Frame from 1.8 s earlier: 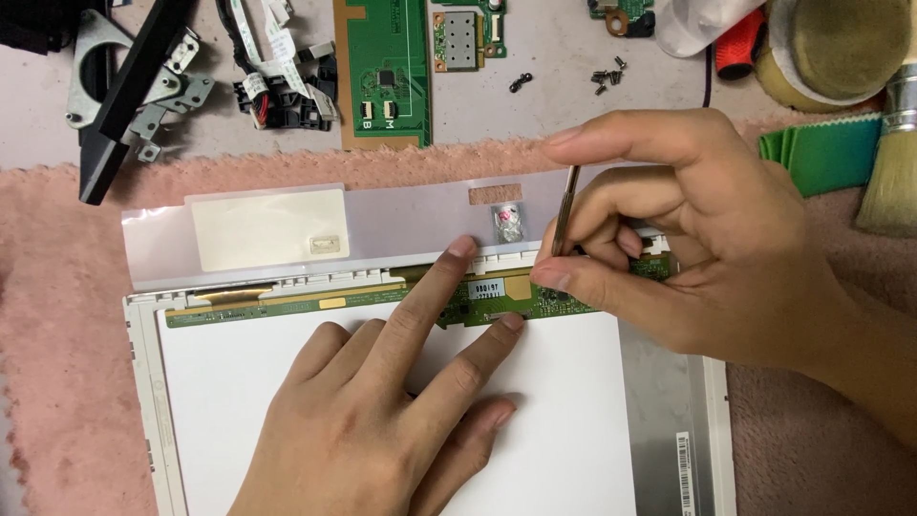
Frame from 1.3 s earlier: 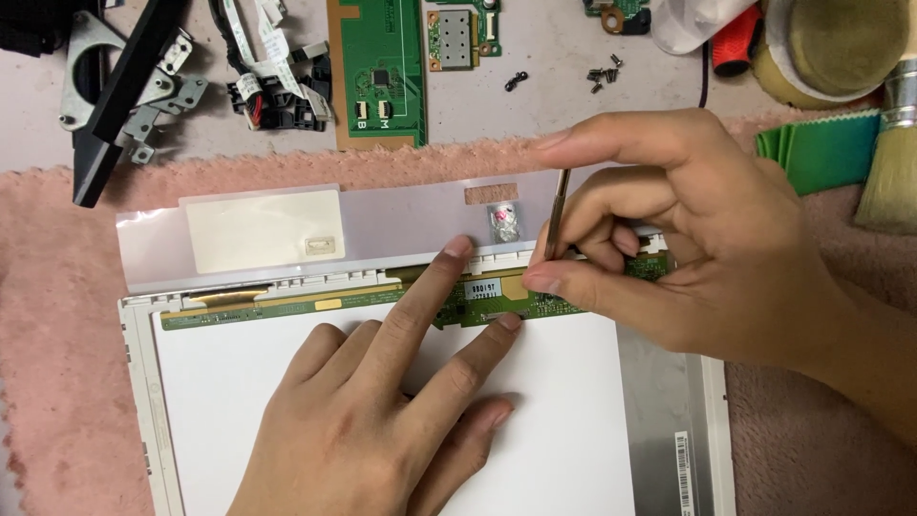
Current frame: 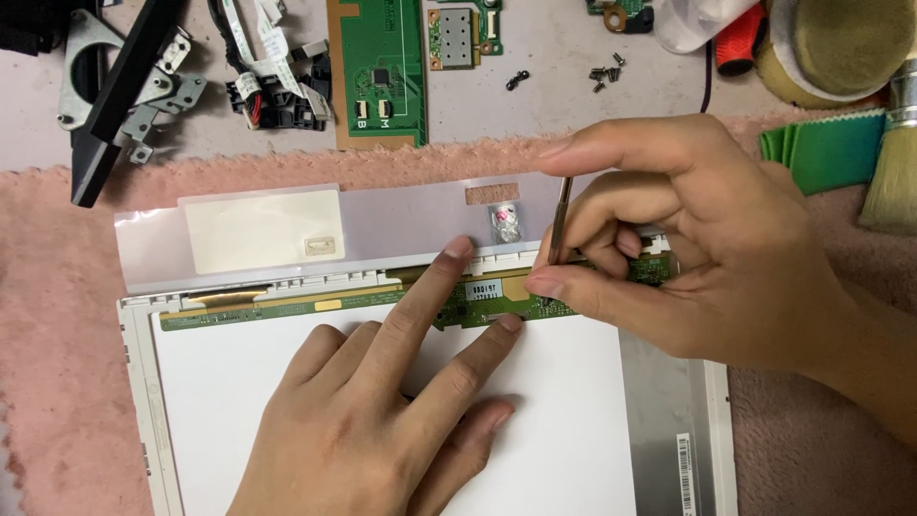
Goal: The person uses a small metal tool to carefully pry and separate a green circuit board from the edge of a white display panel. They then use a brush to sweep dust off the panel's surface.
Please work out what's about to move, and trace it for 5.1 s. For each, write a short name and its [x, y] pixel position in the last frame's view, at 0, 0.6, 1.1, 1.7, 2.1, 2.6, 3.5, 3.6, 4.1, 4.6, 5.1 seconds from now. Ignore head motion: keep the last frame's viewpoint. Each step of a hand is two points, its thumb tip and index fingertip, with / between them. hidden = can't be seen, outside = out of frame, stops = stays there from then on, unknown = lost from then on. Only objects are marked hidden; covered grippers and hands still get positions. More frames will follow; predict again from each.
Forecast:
small metal precision screwdriver: [559, 222] [555, 227] [558, 230] [603, 201] [684, 311] [685, 340] [674, 371] [672, 367] [671, 364] [678, 361] [697, 332]
right hand: [538, 283]/[555, 155] [530, 288]/[548, 163] [535, 296]/[556, 165] [558, 287]/[579, 113] [622, 330]/[668, 322] [695, 309]/[626, 283] [590, 341]/[627, 365] [592, 338]/[632, 363] [584, 331]/[635, 359] [598, 325]/[644, 357] [609, 319]/[682, 281]

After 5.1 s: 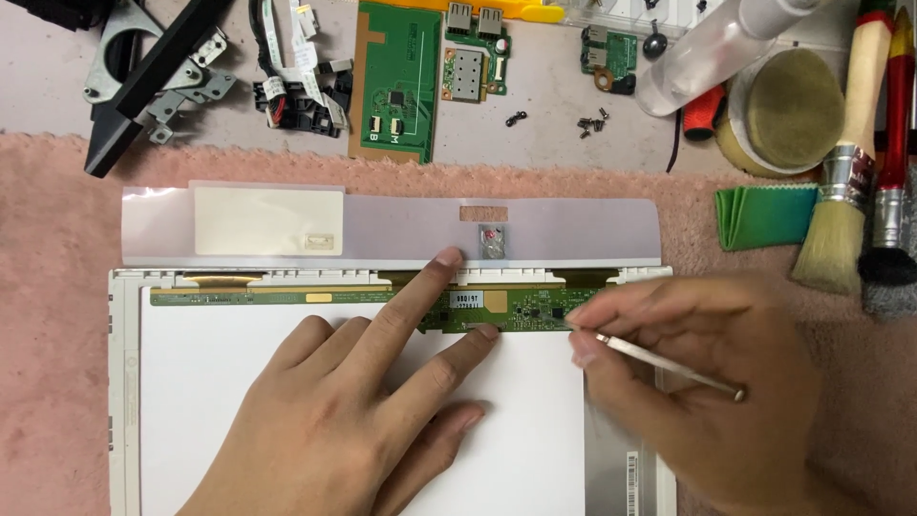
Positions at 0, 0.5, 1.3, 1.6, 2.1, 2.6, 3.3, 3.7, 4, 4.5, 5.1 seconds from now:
small metal precision screwdriver: [653, 360] [640, 231] [558, 246] [568, 250] [596, 248] [583, 252] [585, 249] [581, 258] [580, 257] [588, 246] [583, 245]
right hand: [578, 342]/[643, 313] [581, 289]/[656, 123] [532, 301]/[574, 184] [537, 304]/[588, 189] [559, 306]/[621, 187] [550, 309]/[605, 190] [553, 307]/[605, 188] [551, 310]/[601, 199] [549, 310]/[600, 198] [554, 301]/[612, 190] [550, 301]/[608, 188]

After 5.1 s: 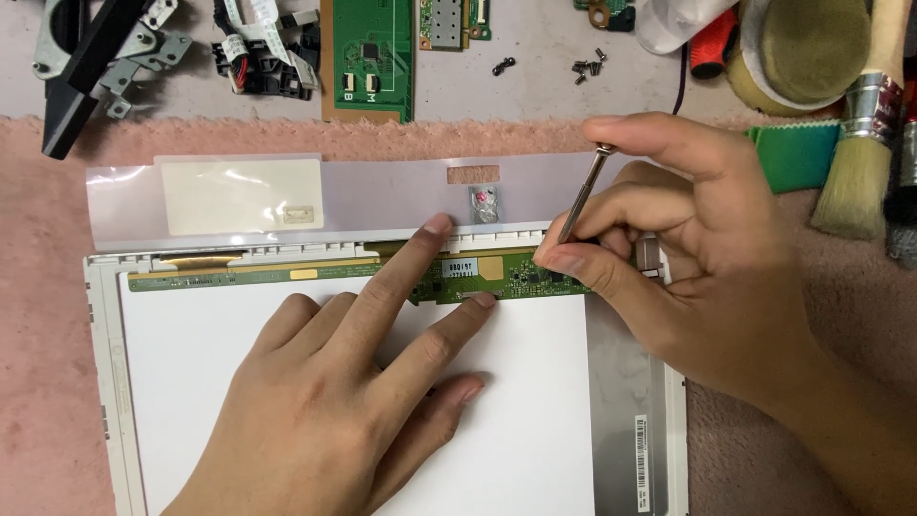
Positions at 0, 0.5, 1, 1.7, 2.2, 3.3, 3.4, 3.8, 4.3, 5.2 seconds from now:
small metal precision screwdriver: [580, 199] [584, 197] [583, 195] [587, 189] [590, 188] [594, 185] [593, 185] [589, 185] [595, 183] [608, 172]
right hand: [547, 262]/[605, 133] [551, 257]/[608, 129] [549, 256]/[606, 127] [550, 254]/[616, 120] [552, 249]/[618, 122] [554, 247]/[629, 118] [557, 247]/[625, 118] [556, 247]/[621, 117] [557, 247]/[624, 113] [565, 239]/[651, 106]

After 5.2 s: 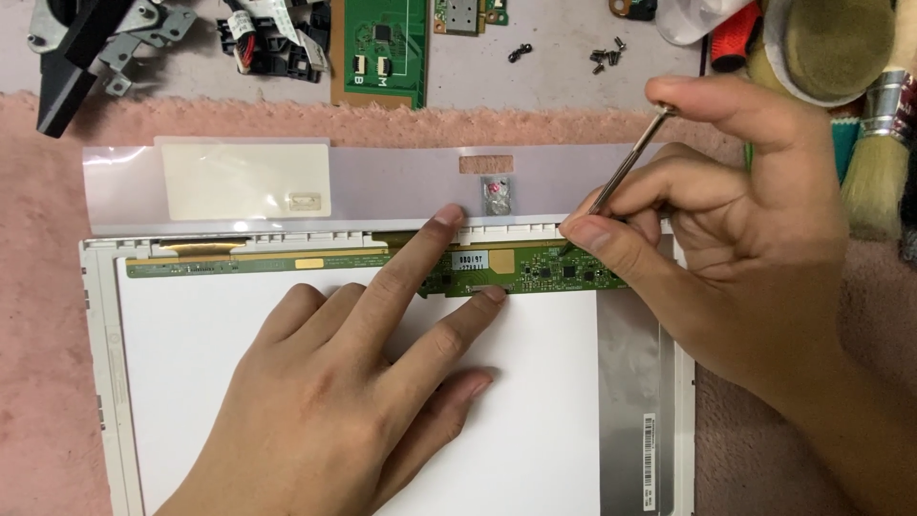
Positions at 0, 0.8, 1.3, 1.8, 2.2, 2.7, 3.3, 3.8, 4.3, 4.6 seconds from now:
small metal precision screwdriver: [626, 163] [601, 190] [592, 180] [604, 180] [595, 184] [589, 189] [589, 187] [594, 184] [607, 177] [604, 177]
left hand: [492, 369]/[483, 297] [495, 380]/[472, 326] unknown
right hand: [578, 232]/[675, 95] [566, 257]/[639, 134] [564, 248]/[627, 125] [575, 249]/[635, 127] [570, 254]/[625, 125] [560, 254]/[618, 133] [560, 252]/[618, 129] [564, 253]/[625, 126] [572, 251]/[639, 117] [570, 251]/[632, 118]

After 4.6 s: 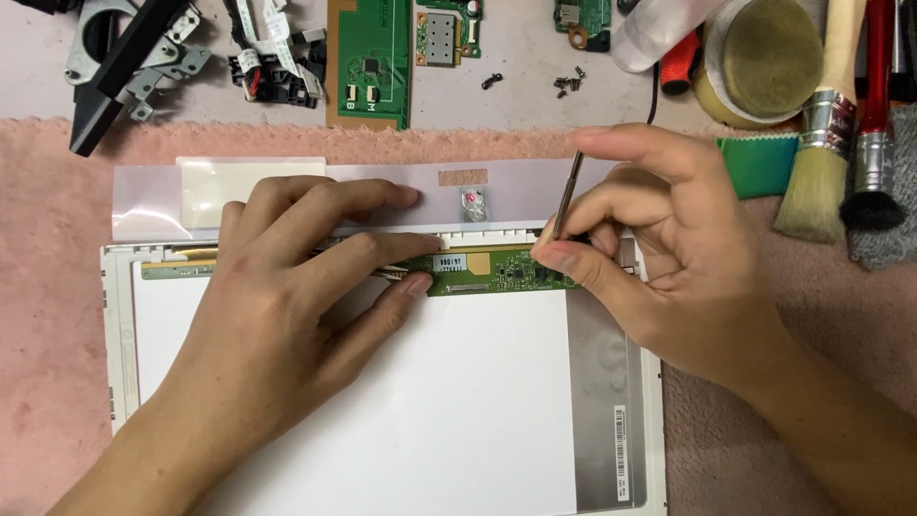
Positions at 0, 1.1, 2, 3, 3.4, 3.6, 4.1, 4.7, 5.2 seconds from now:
small metal precision screwdriver: [567, 196] [567, 192] [569, 195] [617, 199] [651, 256] [650, 261] [642, 267] stops
left hand: [422, 280]/[427, 250] [423, 280]/[428, 246] [419, 278]/[426, 247] [520, 284]/[514, 237] [508, 270]/[506, 228] [508, 267]/[510, 230] [497, 255]/[506, 230] stops
right hand: [542, 262]/[587, 146] [543, 260]/[591, 141] [550, 261]/[588, 137] [581, 243]/[662, 132] [586, 269]/[633, 248] [582, 273]/[627, 254] [576, 271]/[614, 257] [580, 274]/[603, 265] [578, 274]/[614, 264]

